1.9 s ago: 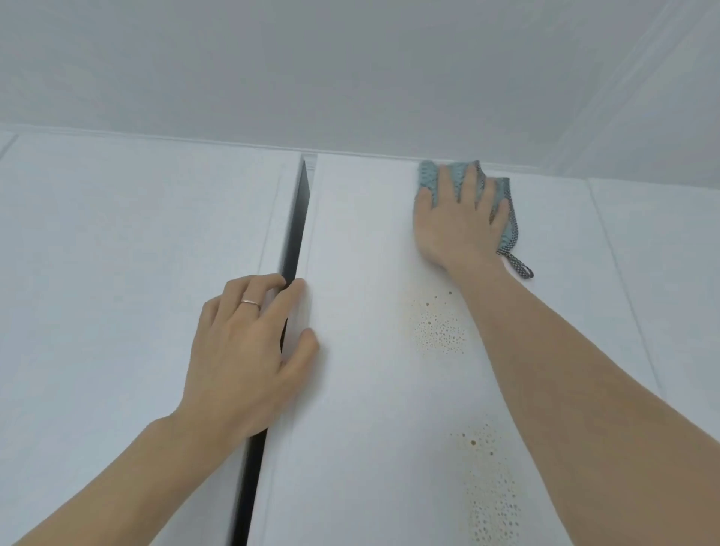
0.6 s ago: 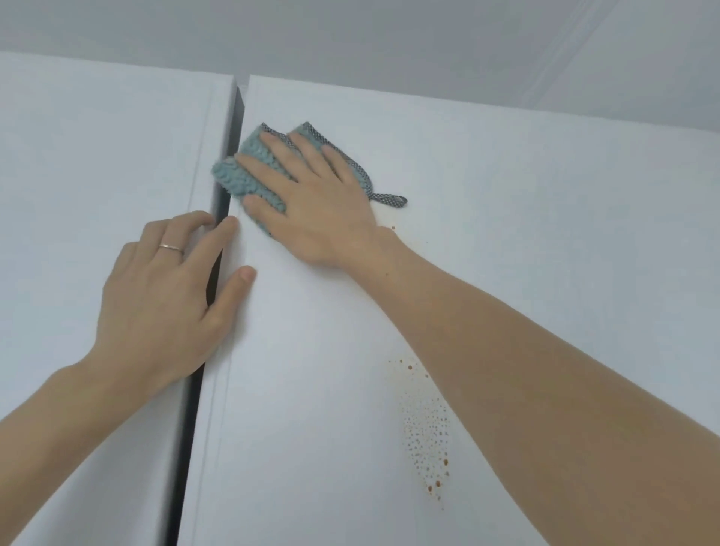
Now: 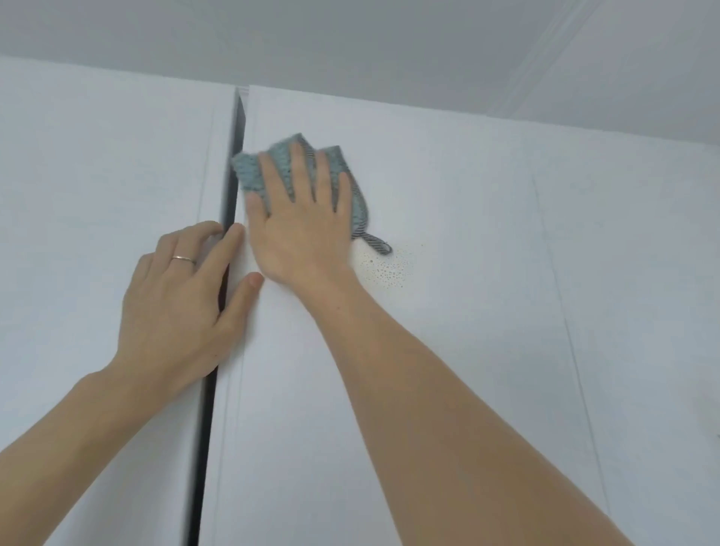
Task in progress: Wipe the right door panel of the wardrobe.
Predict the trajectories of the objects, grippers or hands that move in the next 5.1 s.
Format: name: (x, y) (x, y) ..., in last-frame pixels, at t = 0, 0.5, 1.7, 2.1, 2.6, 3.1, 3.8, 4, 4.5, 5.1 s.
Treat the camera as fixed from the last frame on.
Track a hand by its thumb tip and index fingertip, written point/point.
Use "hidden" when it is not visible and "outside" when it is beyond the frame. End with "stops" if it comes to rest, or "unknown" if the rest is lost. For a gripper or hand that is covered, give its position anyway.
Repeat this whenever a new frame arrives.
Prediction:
blue-green cleaning cloth with loop: (302, 189) (486, 232) (289, 245) (516, 293) (297, 277) (491, 300) (496, 314) (447, 309) (432, 332) (291, 388)
left hand: (249, 274)/(233, 235) (257, 282)/(228, 239) (189, 304)/(219, 226) (240, 309)/(226, 247) (205, 257)/(229, 215) (241, 301)/(233, 245) (232, 303)/(227, 251) (231, 301)/(229, 251) (236, 302)/(244, 258) (208, 328)/(237, 297)
right hand: (261, 194)/(273, 151) (450, 215)/(475, 186) (247, 271)/(251, 223) (475, 285)/(499, 250) (253, 302)/(265, 248) (448, 289)/(475, 253) (467, 304)/(482, 267) (416, 295)/(441, 264) (396, 340)/(404, 291) (244, 421)/(249, 360)

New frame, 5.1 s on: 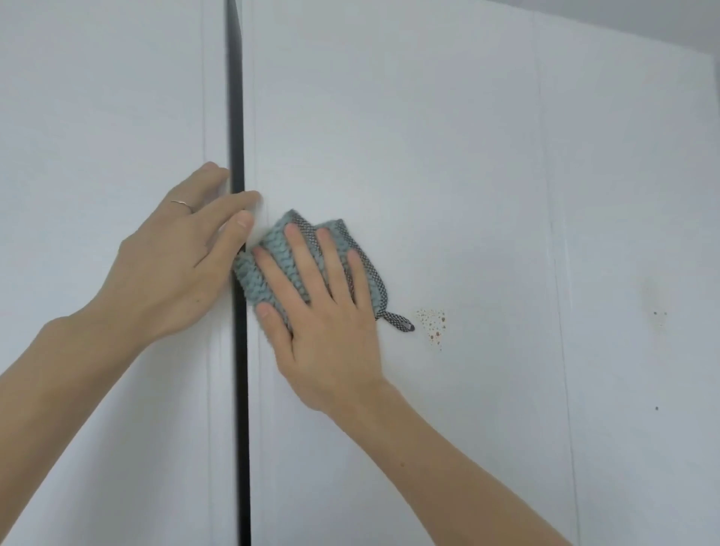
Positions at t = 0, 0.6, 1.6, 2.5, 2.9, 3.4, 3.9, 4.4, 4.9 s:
blue-green cleaning cloth with loop: (312, 272) (464, 288) (308, 329) (297, 389) (534, 377) (310, 447) (527, 451) (397, 480) (406, 520)
left hand: (237, 211)/(253, 189) (251, 236)/(250, 205) (226, 297)/(238, 258) (253, 318)/(235, 258) (254, 319)/(258, 275) (254, 344)/(253, 297) (250, 366)/(254, 314) (249, 365)/(256, 317) (242, 367)/(252, 317)
right hand: (273, 299)/(271, 248) (434, 278)/(466, 246) (261, 352)/(268, 297) (262, 423)/(258, 369) (508, 370)/(533, 334) (274, 485)/(268, 430) (501, 432)/(535, 415) (362, 512)/(358, 460) (367, 519)/(398, 468)

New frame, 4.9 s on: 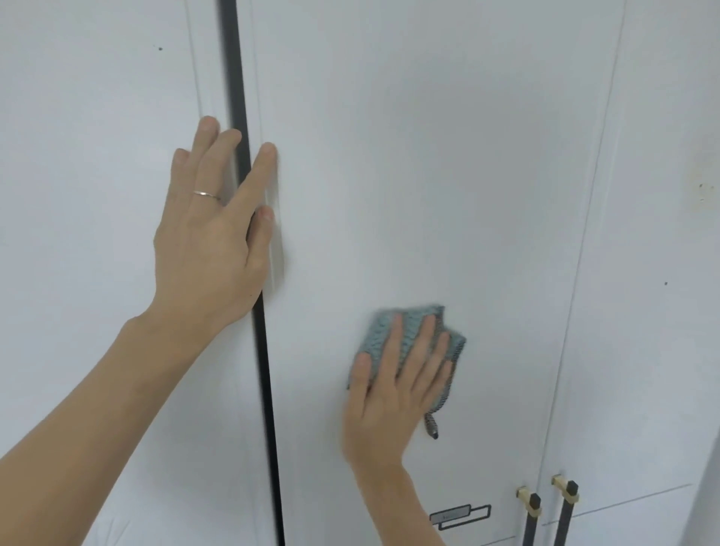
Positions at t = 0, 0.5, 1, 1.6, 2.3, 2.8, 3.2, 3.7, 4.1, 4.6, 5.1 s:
blue-green cleaning cloth with loop: (407, 353) (493, 386) (329, 402) (517, 412) (328, 214) outside outside outside outside outside (559, 40)
left hand: (249, 201)/(256, 147) (251, 200)/(259, 152) (253, 264)/(263, 216) (259, 288)/(269, 241) (246, 226)/(234, 180) (260, 2)/outside outside outside outside (240, 44)/outside (256, 93)/(260, 50)
right hand: (372, 351)/(403, 314) (464, 389)/(487, 351) (288, 417)/(301, 370) (505, 402)/(542, 390) (288, 238)/(281, 188) outside outside outside outside outside (525, 26)/outside

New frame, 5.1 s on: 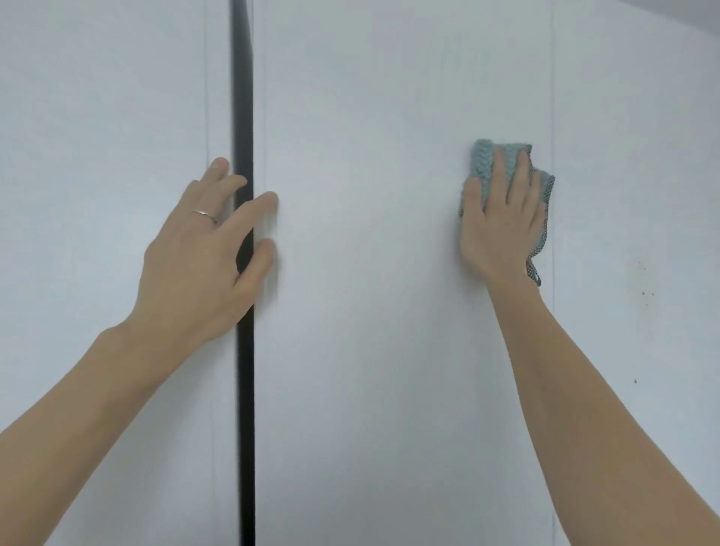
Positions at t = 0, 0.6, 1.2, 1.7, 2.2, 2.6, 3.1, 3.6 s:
blue-green cleaning cloth with loop: (506, 191) (351, 412) (412, 362) (486, 200) (501, 369) (470, 352) (398, 528) outside
left hand: (260, 237)/(266, 202) (264, 328)/(255, 278) (295, 354)/(265, 297) (290, 359)/(262, 302) (291, 360)/(265, 305) (290, 364)/(266, 311) (276, 478)/(263, 417) (261, 540)/(260, 478)
right hand: (478, 181)/(508, 149) (327, 462)/(301, 420) (382, 391)/(371, 345) (456, 220)/(453, 177) (469, 397)/(456, 357) (436, 374)/(443, 330) outside/(350, 520) outside

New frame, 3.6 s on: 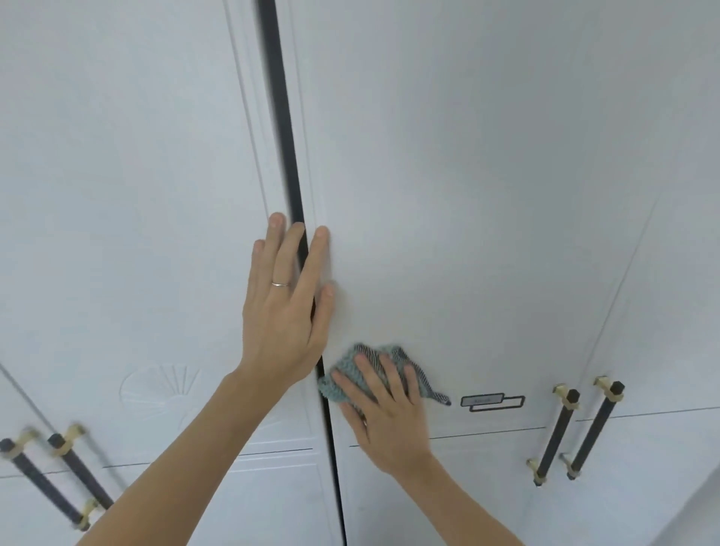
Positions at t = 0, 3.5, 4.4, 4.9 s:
blue-green cleaning cloth with loop: (371, 375) (522, 396) (572, 340) (590, 325)
left hand: (317, 278)/(311, 229) (335, 364)/(328, 307) (336, 360)/(327, 307) (334, 356)/(328, 307)
right hand: (344, 397)/(337, 364) (535, 399)/(546, 404) (587, 336)/(613, 345) (600, 322)/(632, 325)

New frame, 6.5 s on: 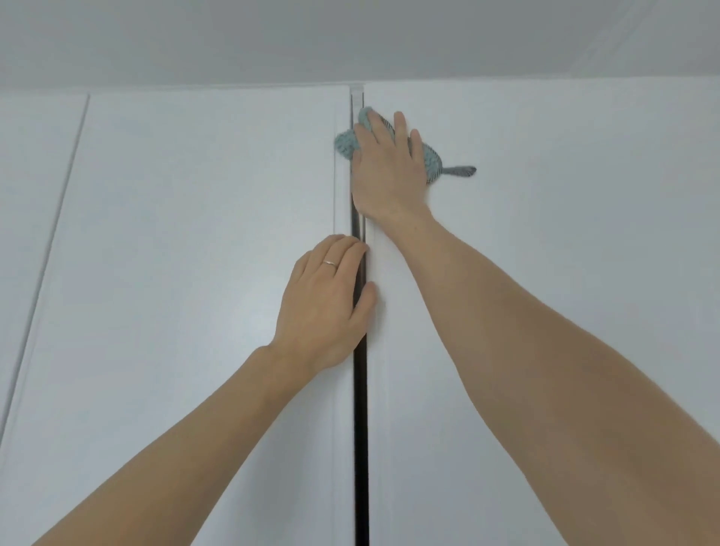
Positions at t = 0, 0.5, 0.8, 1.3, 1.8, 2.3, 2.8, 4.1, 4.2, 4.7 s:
blue-green cleaning cloth with loop: (387, 149) (395, 371) outside outside outside (392, 186) (499, 153) (551, 135) (584, 132) (454, 121)
left hand: (364, 281)/(359, 253) (334, 430)/(324, 388) outside/(329, 536) outside outside/(350, 521) (378, 276)/(361, 237) (421, 255)/(402, 228) (456, 250)/(438, 223) (451, 251)/(437, 223) (383, 245)/(375, 222)
right hand: (363, 151)/(362, 121) (375, 387)/(367, 342) outside outside outside (369, 188)/(367, 155) (472, 152)/(477, 120) (532, 133)/(535, 103) (560, 127)/(568, 100) (427, 116)/(435, 87)

